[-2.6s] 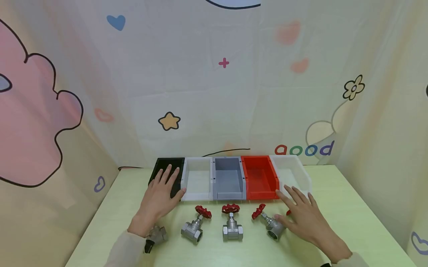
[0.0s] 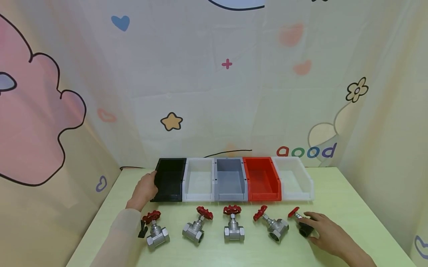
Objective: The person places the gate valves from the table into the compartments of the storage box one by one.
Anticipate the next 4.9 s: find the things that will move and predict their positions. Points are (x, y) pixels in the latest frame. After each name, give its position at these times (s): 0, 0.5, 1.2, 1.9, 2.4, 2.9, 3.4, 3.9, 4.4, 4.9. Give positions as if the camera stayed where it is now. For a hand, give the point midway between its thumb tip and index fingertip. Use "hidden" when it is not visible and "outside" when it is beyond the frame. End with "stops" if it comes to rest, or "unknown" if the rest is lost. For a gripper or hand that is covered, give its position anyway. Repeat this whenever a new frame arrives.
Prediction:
black gate valve with red handwheel: (302, 221) (302, 221) (302, 221) (302, 221) (303, 220) (303, 215) (303, 209) (303, 200) (303, 192) (301, 186)
right hand: (299, 224) (298, 223) (298, 223) (300, 224) (299, 224) (299, 220) (299, 214) (298, 205) (297, 197) (295, 191)

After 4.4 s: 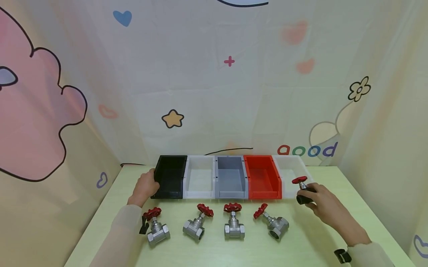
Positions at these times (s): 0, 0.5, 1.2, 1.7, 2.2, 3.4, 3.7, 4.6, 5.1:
black gate valve with red handwheel: (304, 191) (302, 184) (299, 178) (297, 176) (295, 177) (291, 178) stops
right hand: (298, 196) (296, 190) (293, 182) (291, 180) (290, 180) (285, 180) stops

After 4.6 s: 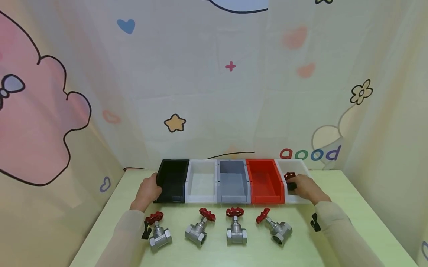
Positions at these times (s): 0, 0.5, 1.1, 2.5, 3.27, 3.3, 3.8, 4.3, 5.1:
right hand: (285, 184) (285, 185) (288, 184) (289, 183) (287, 190) (287, 190) (286, 200) (285, 210) (275, 224)

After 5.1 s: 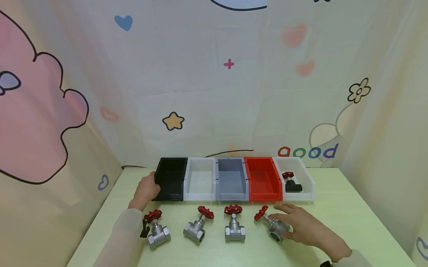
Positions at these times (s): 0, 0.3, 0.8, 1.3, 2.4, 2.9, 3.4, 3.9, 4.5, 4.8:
silver gate valve with red handwheel: (274, 224) (274, 224) (274, 224) (273, 224) (272, 223) (272, 223) (272, 224) (272, 218) (272, 207) (272, 200)
right hand: (273, 221) (270, 224) (270, 230) (271, 234) (271, 233) (272, 232) (271, 232) (270, 227) (270, 216) (270, 208)

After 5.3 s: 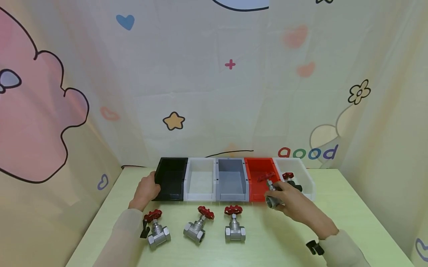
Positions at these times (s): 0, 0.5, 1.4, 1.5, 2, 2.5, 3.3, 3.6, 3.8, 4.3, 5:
silver gate valve with red handwheel: (272, 190) (272, 182) (269, 176) (268, 175) (266, 176) (263, 179) (261, 178) (261, 179) (260, 180) stops
right hand: (269, 199) (267, 191) (263, 183) (262, 182) (260, 181) (258, 182) stops

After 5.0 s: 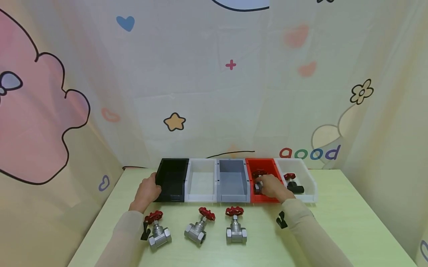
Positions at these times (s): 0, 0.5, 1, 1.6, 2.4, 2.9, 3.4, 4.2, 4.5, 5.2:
right hand: (257, 182) (255, 182) (255, 178) (257, 175) (258, 176) (255, 185) (248, 198) (237, 213) (235, 217) (230, 228)

